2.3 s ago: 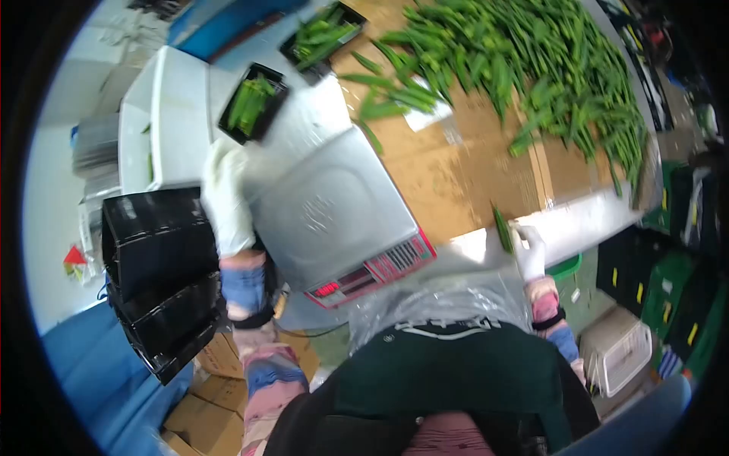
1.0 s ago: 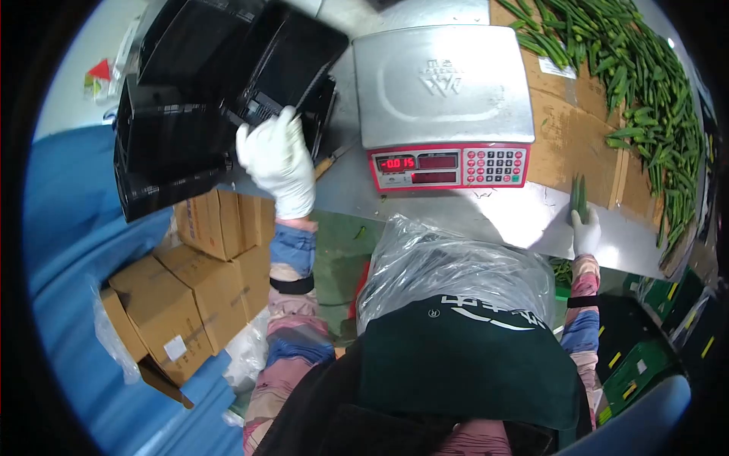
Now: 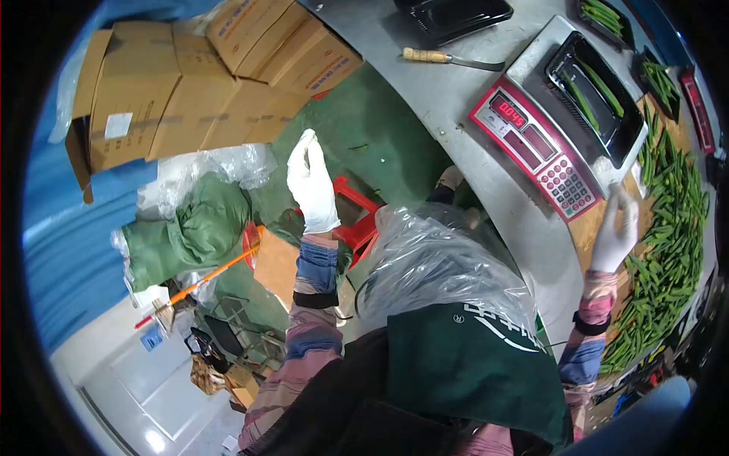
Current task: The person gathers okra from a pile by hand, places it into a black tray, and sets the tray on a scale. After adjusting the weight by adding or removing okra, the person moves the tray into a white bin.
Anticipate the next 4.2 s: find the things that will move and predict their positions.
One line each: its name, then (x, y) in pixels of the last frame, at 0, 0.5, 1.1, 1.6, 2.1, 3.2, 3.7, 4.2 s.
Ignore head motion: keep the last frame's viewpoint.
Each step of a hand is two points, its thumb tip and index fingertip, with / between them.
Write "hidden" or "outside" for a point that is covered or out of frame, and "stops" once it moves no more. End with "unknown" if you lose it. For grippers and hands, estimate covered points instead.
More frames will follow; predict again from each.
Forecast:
small handful of okra pods: (359, 146) (359, 146) (359, 146) (358, 144) (371, 138) (617, 143) stops
left hand: (315, 145)/(312, 134) (341, 191)/(340, 185) (386, 190)/(380, 194) (362, 154)/(353, 146) (368, 135)/(378, 131) (628, 144)/(649, 127) (664, 292)/(674, 279) (644, 286)/(661, 283)
right hand: (609, 196)/(612, 183) (467, 201)/(457, 192) (468, 178)/(462, 166) (464, 167)/(459, 156) (473, 183)/(468, 168) (573, 255)/(571, 248) (644, 314)/(645, 323) (639, 285)/(653, 285)

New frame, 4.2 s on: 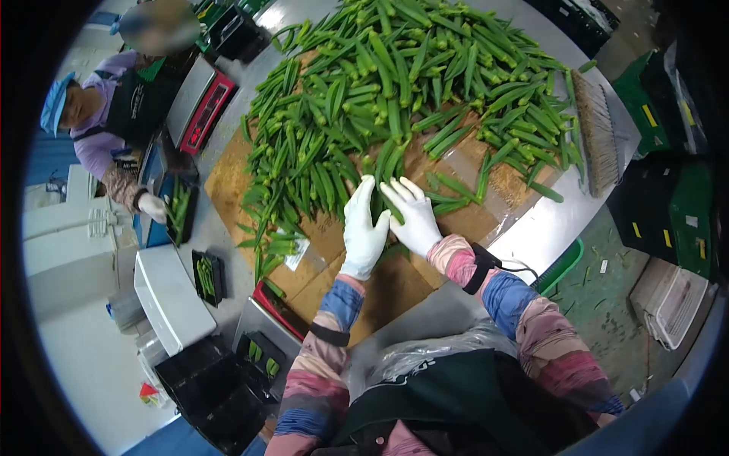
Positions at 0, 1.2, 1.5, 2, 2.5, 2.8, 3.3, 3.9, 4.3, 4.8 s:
bunch of okra: hidden (361, 299) (361, 299) (361, 299) (361, 299) (361, 299) (361, 299) (333, 295) (347, 283) (361, 292)
left hand: (388, 216)/(371, 181) (363, 328)/(341, 316) (354, 327)/(333, 315) (350, 309)/(350, 299) (349, 319)/(346, 308) (330, 308)/(331, 299) (340, 307)/(339, 298) (344, 299)/(335, 292) (358, 288)/(349, 281) (378, 295)/(362, 286)
right hand: (393, 219)/(384, 186) (371, 255)/(379, 234) (384, 265)/(389, 242) (503, 269)/(503, 261) (460, 206)/(457, 192) (540, 261)/(541, 248) (462, 262)/(462, 249) (444, 247)/(440, 239) (395, 234)/(401, 220) (400, 267)/(401, 246)

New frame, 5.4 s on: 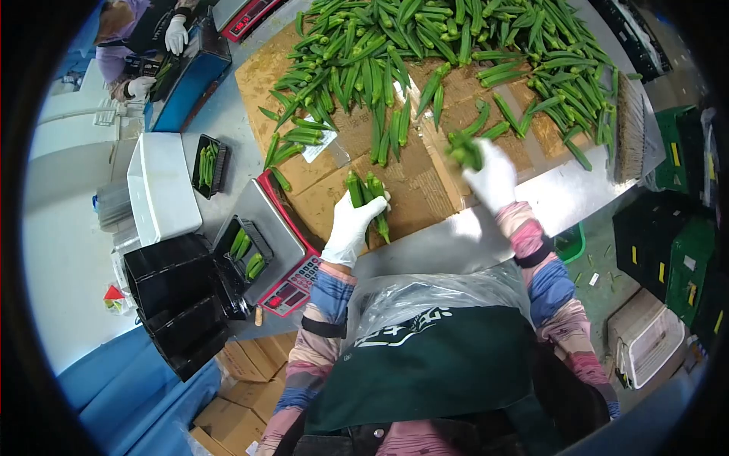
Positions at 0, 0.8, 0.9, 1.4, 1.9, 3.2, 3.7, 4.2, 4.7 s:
bunch of okra: (368, 199) (427, 220) (426, 223) (372, 238) (225, 268) (218, 281) (218, 281) (218, 281) (238, 240)
pair of okra pods: hidden hidden hidden hidden hidden hidden (233, 298) (318, 307) (319, 289)
left hand: (383, 201)/(379, 188) (362, 197)/(414, 194) (359, 202)/(412, 197) (375, 244)/(364, 211) (222, 270)/(212, 244) (212, 310)/(198, 303) (239, 303)/(223, 290) (261, 316)/(235, 289) (219, 265)/(221, 258)
right hand: (465, 170)/(470, 147) (450, 208)/(437, 199) (453, 206)/(437, 200) (378, 221)/(366, 217) (214, 264)/(221, 252) (319, 278)/(322, 277) (286, 306)/(280, 272) (303, 302)/(301, 283) (309, 285)/(310, 271)

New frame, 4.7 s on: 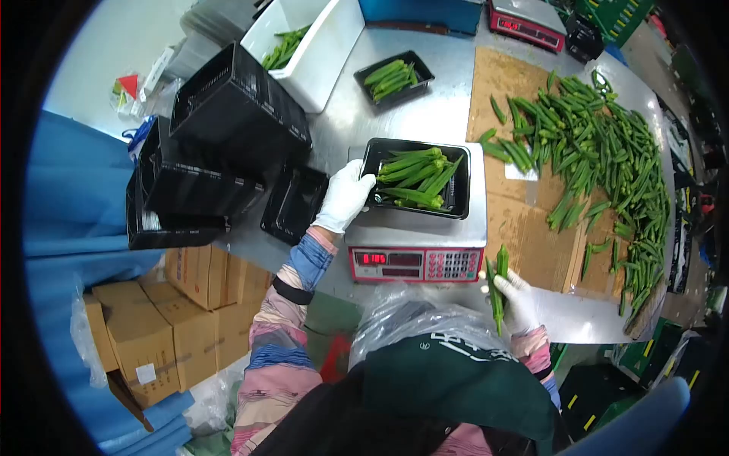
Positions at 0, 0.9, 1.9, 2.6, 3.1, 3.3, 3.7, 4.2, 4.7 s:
black plastic tray: (416, 179) (408, 82) stops
black plastic tray: (295, 203) (295, 203) (398, 194) stops
bunch of okra: (417, 174) (407, 78) stops
pair of okra pods: (498, 287) (525, 273) (515, 292) (581, 281) (568, 274) (564, 275) (560, 265) (562, 259) (548, 251)
okra pod: hidden hidden hidden (659, 326) (640, 310) (631, 327) hidden hidden hidden
left hand: (373, 175)/(374, 170) (321, 132)/(314, 118) (394, 232)/(395, 221) (591, 291)/(587, 292) (570, 291)/(569, 285) (567, 288)/(566, 278) (563, 285)/(560, 278) (570, 278)/(565, 272) (557, 264)/(555, 258)
right hand: (496, 279)/(490, 265) (514, 268)/(519, 262) (508, 296)/(504, 286) (577, 303)/(577, 287) (629, 314)/(633, 315) (617, 327)/(618, 330) (635, 317)/(644, 320) (642, 265)/(646, 268) (597, 234)/(609, 218)

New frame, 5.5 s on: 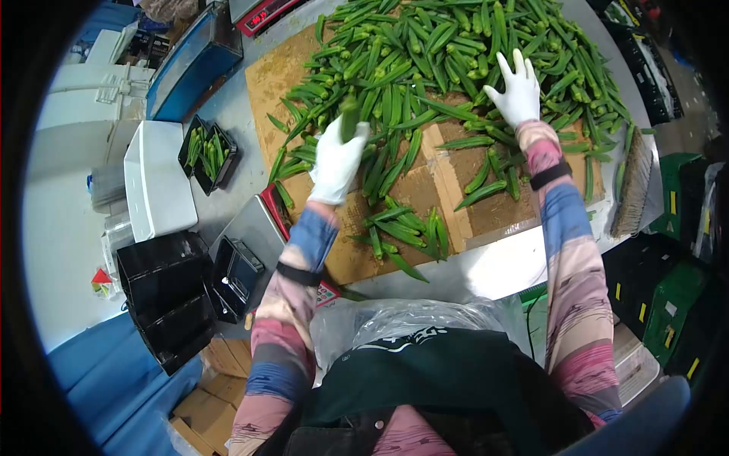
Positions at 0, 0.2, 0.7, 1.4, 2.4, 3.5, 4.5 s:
pair of okra pods: (349, 119) (405, 117) (459, 248) (319, 288) (330, 298) (338, 260) (392, 297)
bunch of okra: hidden hidden hidden hidden (425, 249) (464, 272) (401, 249)
left hand: (365, 127)/(360, 123) (407, 131)/(402, 123) (445, 248)/(447, 237) (332, 291)/(331, 288) (345, 302)/(364, 286) (363, 278)/(359, 262) (376, 292)/(380, 285)
right hand: (489, 87)/(499, 53) (479, 98)/(482, 60) (485, 211)/(466, 177) (408, 236)/(405, 226) (415, 259)/(406, 243) (457, 282)/(444, 271) (394, 270)/(402, 258)

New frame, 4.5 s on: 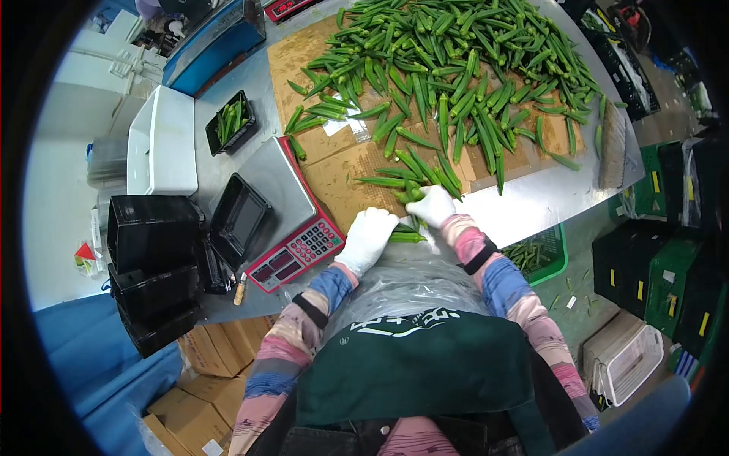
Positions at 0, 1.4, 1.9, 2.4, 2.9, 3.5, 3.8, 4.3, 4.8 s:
black plastic tray: (239, 220) (239, 220) (239, 220) (239, 220) (239, 220) (240, 218) (269, 201) stops
pair of okra pods: (404, 235) (371, 202) (365, 205) hidden hidden hidden hidden hidden hidden
bunch of okra: (410, 195) (456, 177) (399, 198) (226, 200) (230, 224) (234, 221) (262, 202) (258, 206) (258, 206)
okra pod: hidden hidden hidden (425, 193) (425, 193) (425, 193) (420, 191) (415, 174) (248, 199)
left hand: (388, 230)/(392, 222) (386, 204)/(391, 189) (353, 190)/(377, 184) (209, 206)/(215, 186) (175, 258)/(182, 245) (228, 248)/(222, 238) (246, 230)/(238, 217) (235, 240)/(231, 231) (229, 238)/(228, 230)
right hand: (406, 207)/(412, 199) (446, 192)/(451, 178) (399, 203)/(392, 192) (222, 222)/(222, 205) (441, 183)/(440, 174) (436, 202)/(442, 188) (430, 204)/(435, 193) (420, 166)/(425, 161) (267, 211)/(263, 195)

